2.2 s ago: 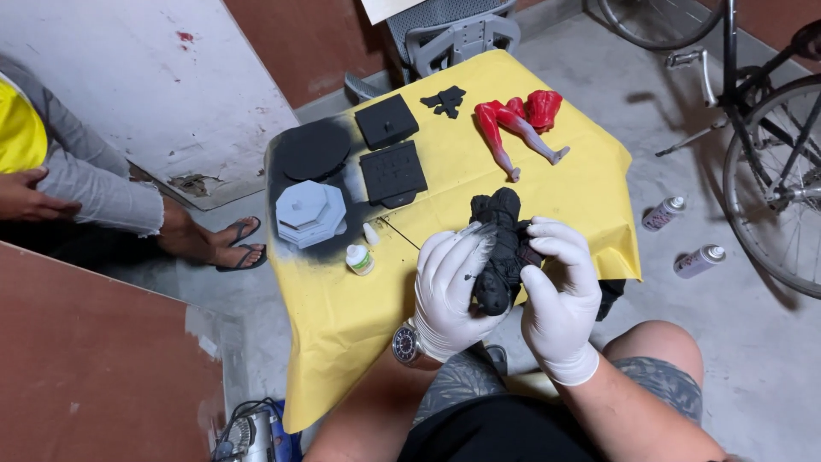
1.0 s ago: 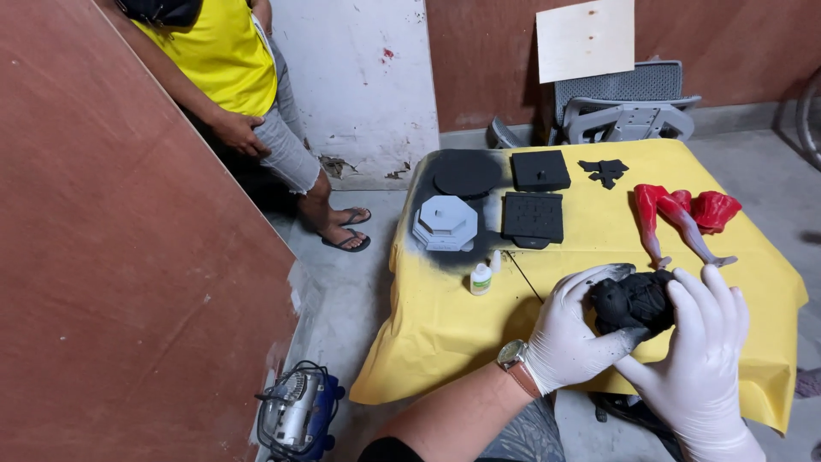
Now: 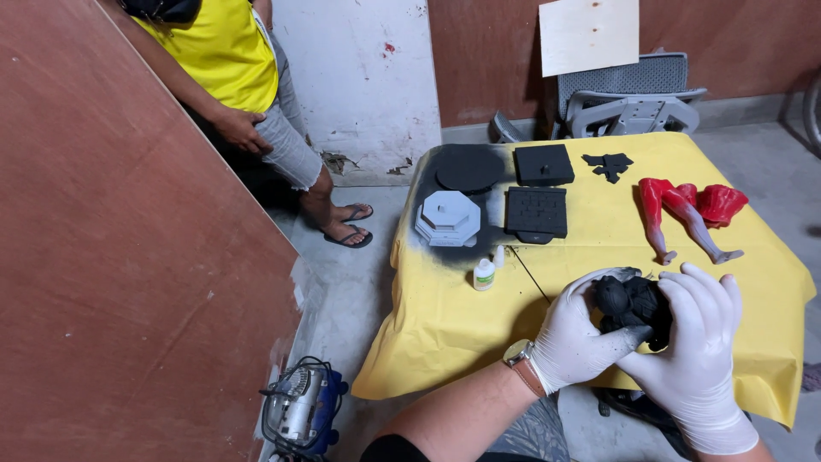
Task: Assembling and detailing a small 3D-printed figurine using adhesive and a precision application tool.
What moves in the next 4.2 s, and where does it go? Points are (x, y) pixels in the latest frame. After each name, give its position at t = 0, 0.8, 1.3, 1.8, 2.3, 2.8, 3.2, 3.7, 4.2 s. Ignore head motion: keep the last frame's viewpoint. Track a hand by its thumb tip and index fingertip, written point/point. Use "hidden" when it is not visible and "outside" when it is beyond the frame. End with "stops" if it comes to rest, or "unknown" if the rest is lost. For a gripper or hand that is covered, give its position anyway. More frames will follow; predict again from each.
black figurine torso: (634, 305) (628, 288) (633, 294) (629, 299) (624, 290) (627, 296) (629, 295) (631, 301) (632, 301)
left hand: (642, 326)/(634, 275) (634, 301)/(622, 256) (622, 304)/(621, 262) (619, 306)/(621, 270) (618, 297)/(619, 262) (635, 303)/(627, 262) (629, 302)/(621, 258) (638, 308)/(630, 267) (631, 315)/(629, 269)
right hand: (617, 326)/(661, 284) (593, 310)/(660, 256) (595, 322)/(666, 264) (595, 322)/(657, 272) (588, 325)/(659, 261) (588, 321)/(650, 264) (590, 323)/(659, 258) (602, 319)/(656, 265) (609, 317)/(665, 270)

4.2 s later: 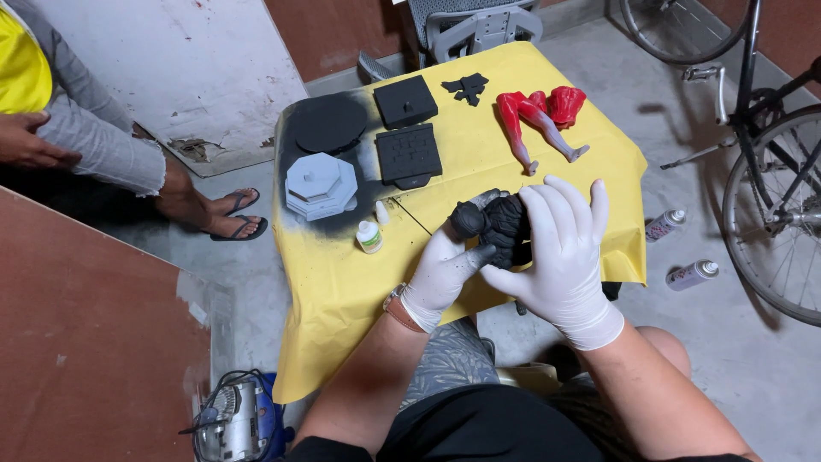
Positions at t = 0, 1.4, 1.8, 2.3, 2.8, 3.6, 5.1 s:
black figurine torso: (502, 228) (500, 226) (525, 212) (555, 242) (553, 244) (559, 256) (524, 290)
left hand: (504, 242)/(494, 196) (473, 230)/(462, 171) (438, 250)/(432, 213) (472, 265)/(472, 229) (491, 277)/(509, 257) (518, 298)/(534, 300) (521, 319)/(515, 247)
right hand: (487, 249)/(520, 190) (489, 242)/(514, 187) (497, 241)/(539, 169) (603, 246)/(542, 174) (625, 230)/(526, 185) (626, 224)/(524, 188) (564, 271)/(488, 221)

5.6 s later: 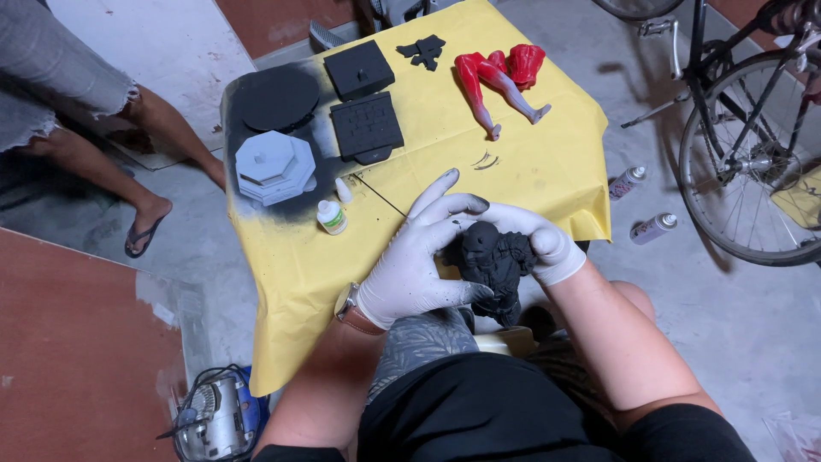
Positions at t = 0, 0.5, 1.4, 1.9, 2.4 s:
black figurine torso: (494, 266) (484, 258) (505, 246) (510, 239) (512, 235)
left hand: (496, 296)/(490, 235) (485, 291)/(473, 235) (513, 277)/(491, 222) (519, 279)/(489, 205) (511, 264)/(487, 213)
right hand: (535, 246)/(461, 202) (523, 268)/(502, 223) (540, 262)/(525, 217) (526, 274)/(521, 206) (511, 271)/(531, 215)

